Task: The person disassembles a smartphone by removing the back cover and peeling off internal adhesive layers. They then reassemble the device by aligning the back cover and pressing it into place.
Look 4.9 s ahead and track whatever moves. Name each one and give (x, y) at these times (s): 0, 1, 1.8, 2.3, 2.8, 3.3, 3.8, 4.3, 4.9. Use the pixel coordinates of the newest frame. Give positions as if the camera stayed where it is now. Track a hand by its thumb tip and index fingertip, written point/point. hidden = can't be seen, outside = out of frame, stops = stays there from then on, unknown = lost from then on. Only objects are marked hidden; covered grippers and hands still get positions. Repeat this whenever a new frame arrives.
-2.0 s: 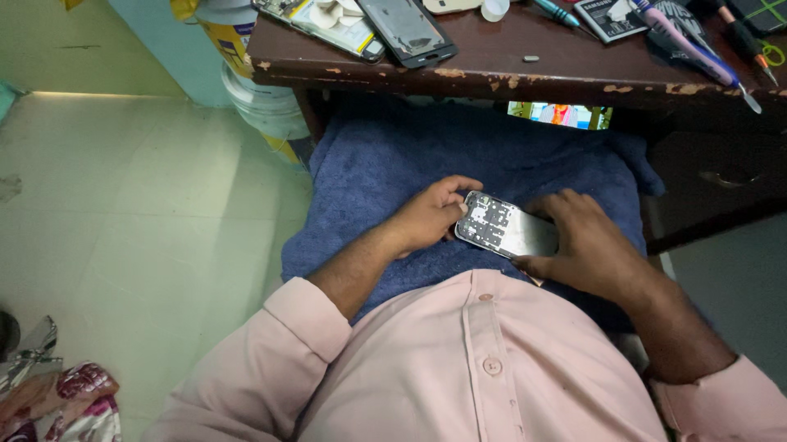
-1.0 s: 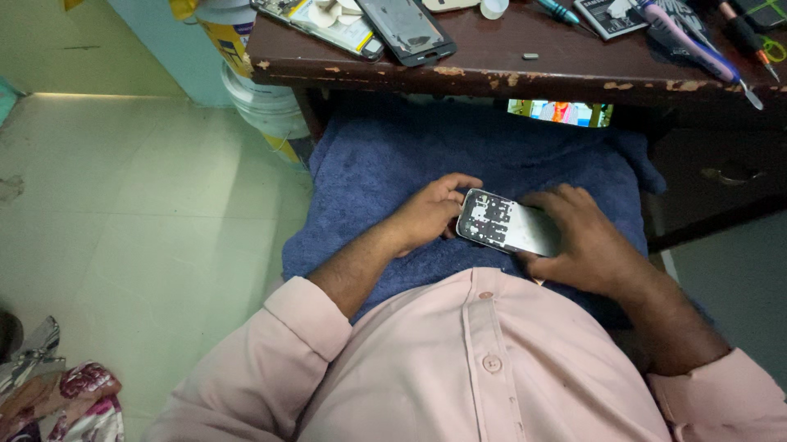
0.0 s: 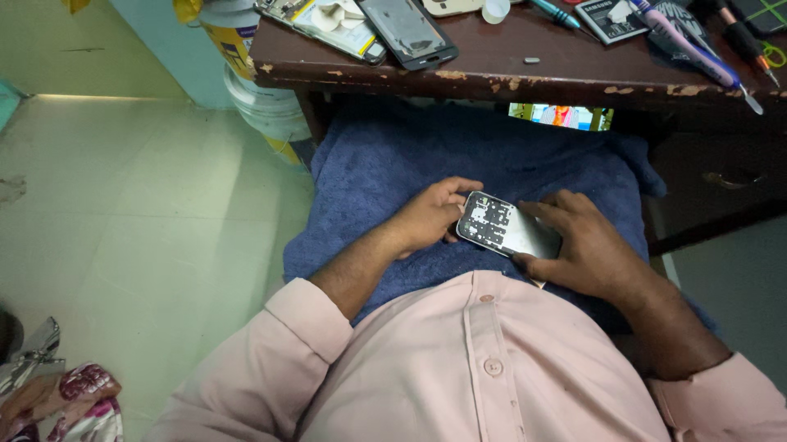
left hand: (463, 210)/(477, 186) (467, 210)/(482, 203) (465, 208)/(480, 201) (468, 211)/(481, 200) (477, 232)/(479, 200) (469, 216)/(467, 196) (474, 207)/(479, 202) (475, 211)/(473, 202) (474, 211)/(468, 208)

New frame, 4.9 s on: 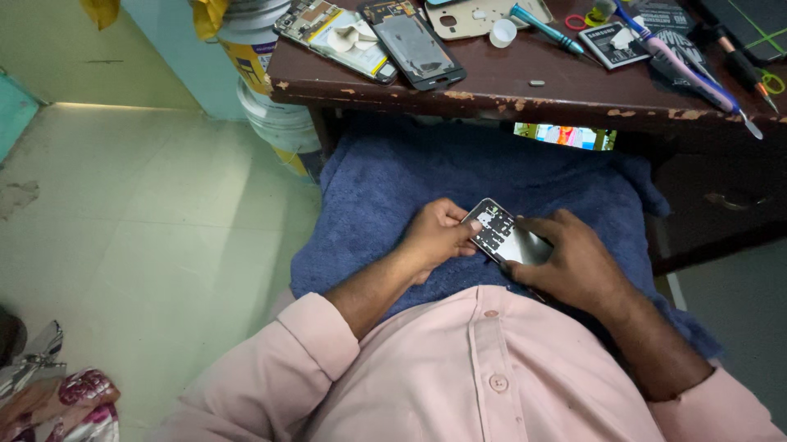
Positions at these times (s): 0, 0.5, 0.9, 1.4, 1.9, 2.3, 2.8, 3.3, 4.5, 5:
black phone chassis with silver plate: (508, 241) (504, 246) (506, 247) (510, 251) (511, 244) (502, 236) (497, 233) (504, 233) (593, 217) (597, 222)
white phone housing frame: (507, 242) (504, 246) (507, 247) (510, 251) (513, 232) (500, 241) (495, 240) (503, 234) (512, 237) (503, 226)
left hand: (478, 224)/(472, 221) (487, 229)/(489, 227) (487, 227)/(491, 221) (490, 229)/(493, 224) (490, 231)/(497, 223) (479, 215)/(480, 216) (466, 216)/(458, 200) (480, 215)/(480, 199) (475, 254)/(485, 192) (476, 251)/(483, 188)
right hand: (511, 272)/(523, 221) (509, 282)/(506, 219) (527, 237)/(515, 233) (530, 238)/(517, 237) (533, 247)/(530, 239) (519, 228)/(514, 211) (507, 258)/(499, 236) (523, 272)/(519, 208) (604, 254)/(620, 203) (512, 258)/(499, 246)

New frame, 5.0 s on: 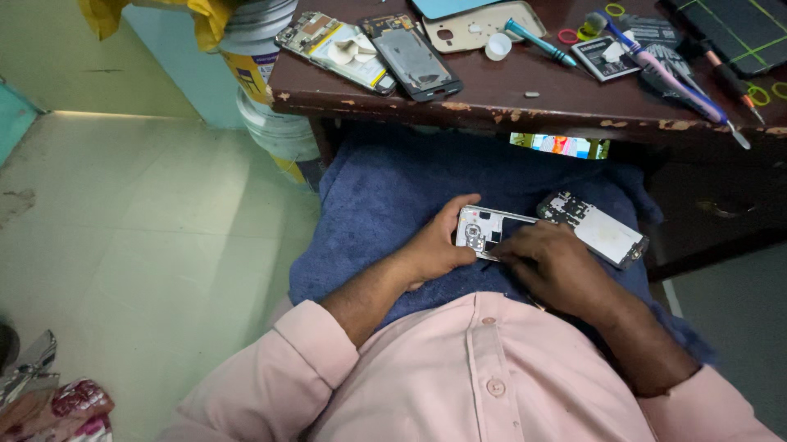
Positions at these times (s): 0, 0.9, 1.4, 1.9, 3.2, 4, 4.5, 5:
black phone chassis with silver plate: (593, 228) (593, 228) (593, 228) (593, 228) (593, 228) (586, 226) (556, 224) (511, 240)
right hand: (509, 266)/(497, 254) (512, 269)/(492, 257) (512, 274)/(496, 255) (508, 267)/(495, 254) (504, 258)/(490, 251) (564, 249)/(599, 201) (546, 257)/(558, 194) (506, 274)/(510, 212)

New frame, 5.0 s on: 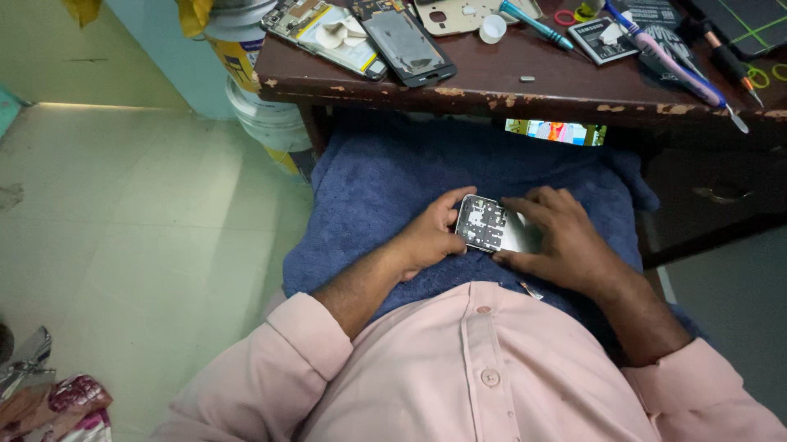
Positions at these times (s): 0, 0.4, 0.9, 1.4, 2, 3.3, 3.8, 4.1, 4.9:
black phone chassis with silver plate: (505, 228) (506, 227) (507, 230) (510, 238) (508, 240) (504, 233) (494, 198) (481, 192) (477, 191)
white phone housing frame: (503, 230) (505, 227) (505, 230) (509, 238) (508, 240) (503, 233) (494, 198) (481, 192) (477, 192)
small flat metal blade: (569, 289) (569, 289) (569, 289) (569, 289) (569, 289) (569, 289) (569, 289) (549, 271) (492, 221)
left hand: (465, 249)/(473, 190) (466, 247)/(475, 191) (469, 234)/(471, 194) (476, 226)/(483, 214) (476, 227)/(476, 219) (475, 227)/(469, 194) (461, 200)/(464, 190) (447, 192)/(451, 187) (452, 220)/(434, 170)
right hand: (500, 263)/(504, 201) (502, 260)/(500, 202) (500, 265)/(496, 205) (516, 219)/(511, 218) (504, 222)/(501, 219) (502, 208)/(500, 222) (565, 206)/(573, 196) (548, 284)/(550, 273) (509, 233)/(499, 219)

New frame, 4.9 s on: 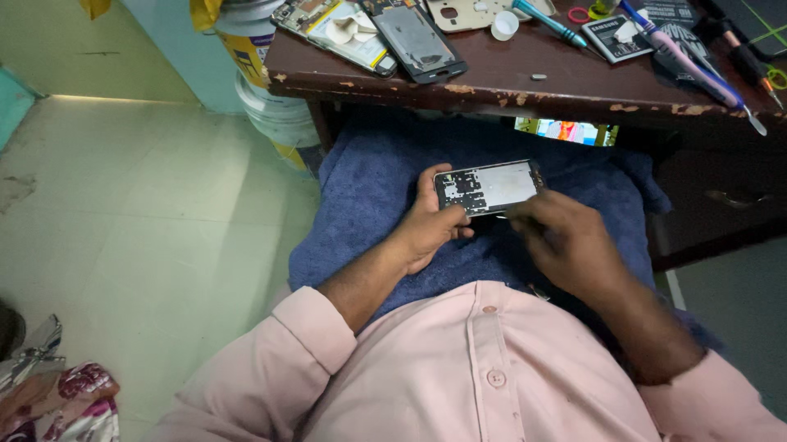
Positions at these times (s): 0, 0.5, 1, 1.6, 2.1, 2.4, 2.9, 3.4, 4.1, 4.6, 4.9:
black phone chassis with silver plate: (489, 188) (489, 192) (489, 193) (488, 192) (492, 196) (494, 196) (504, 210) (507, 217) (508, 221) (514, 211) (513, 218)
white phone housing frame: (489, 189) (489, 193) (489, 194) (488, 193) (492, 198) (494, 198) (504, 211) (507, 217) (508, 221) (517, 203) (513, 218)
small flat metal blade: (504, 217) hidden hidden hidden hidden (547, 248) hidden hidden hidden hidden hidden
left hand: (463, 216)/(446, 167) (466, 215)/(449, 171) (467, 213)/(451, 170) (467, 212)/(450, 171) (469, 227)/(455, 167) (466, 224)/(454, 169) (466, 230)/(469, 173) (468, 236)/(475, 177) (472, 199)/(479, 202) (483, 208)/(486, 199) (478, 205)/(480, 198)
right hand: (522, 230)/(512, 216) (505, 218)/(498, 206) (506, 220)/(496, 209) (506, 224)/(496, 210) (513, 229)/(498, 215) (557, 253)/(559, 243) (548, 211)/(543, 199) (533, 222)/(534, 207) (531, 225)/(535, 202) (543, 222)/(550, 211) (536, 222)/(544, 200)

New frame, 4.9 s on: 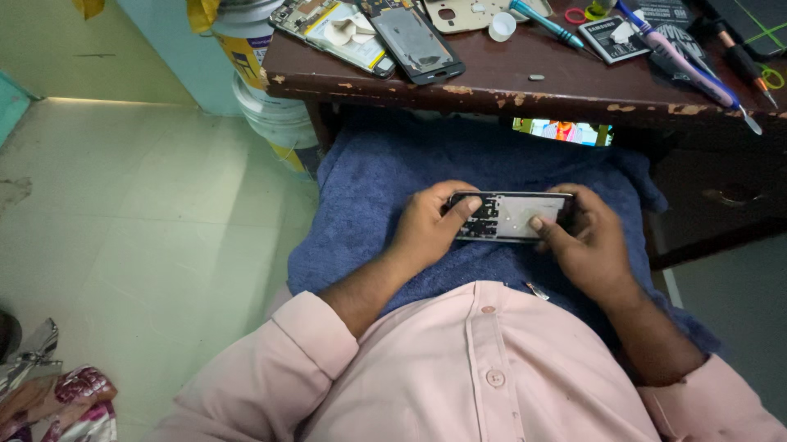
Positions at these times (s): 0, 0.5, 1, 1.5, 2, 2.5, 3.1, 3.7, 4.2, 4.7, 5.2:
black phone chassis with silver plate: (510, 217) (487, 203) (472, 207) (475, 205) (469, 206) (485, 194) (589, 209) (600, 216) stops
white phone housing frame: (510, 217) (486, 202) (470, 206) (472, 205) (468, 205) (459, 229) (486, 209) (495, 219) (493, 230) (496, 232) (502, 224)
left hand: (475, 204)/(478, 198) (458, 184)/(466, 168) (463, 195)/(450, 176) (464, 193)/(461, 174) (465, 196)/(448, 176) (428, 174)/(474, 188) (434, 175)/(467, 188) (452, 193)/(471, 176) (459, 200)/(471, 183) (460, 208)/(471, 189) (465, 216)/(469, 180)
right hand: (533, 221)/(542, 199) (527, 212)/(506, 214) (511, 223)/(485, 228) (511, 226)/(485, 225) (469, 255)/(497, 197) (486, 239)/(515, 178) (589, 246)/(617, 206) (517, 211)/(517, 198) (499, 217)/(504, 208) (485, 219)/(499, 208) (520, 204)/(524, 192)

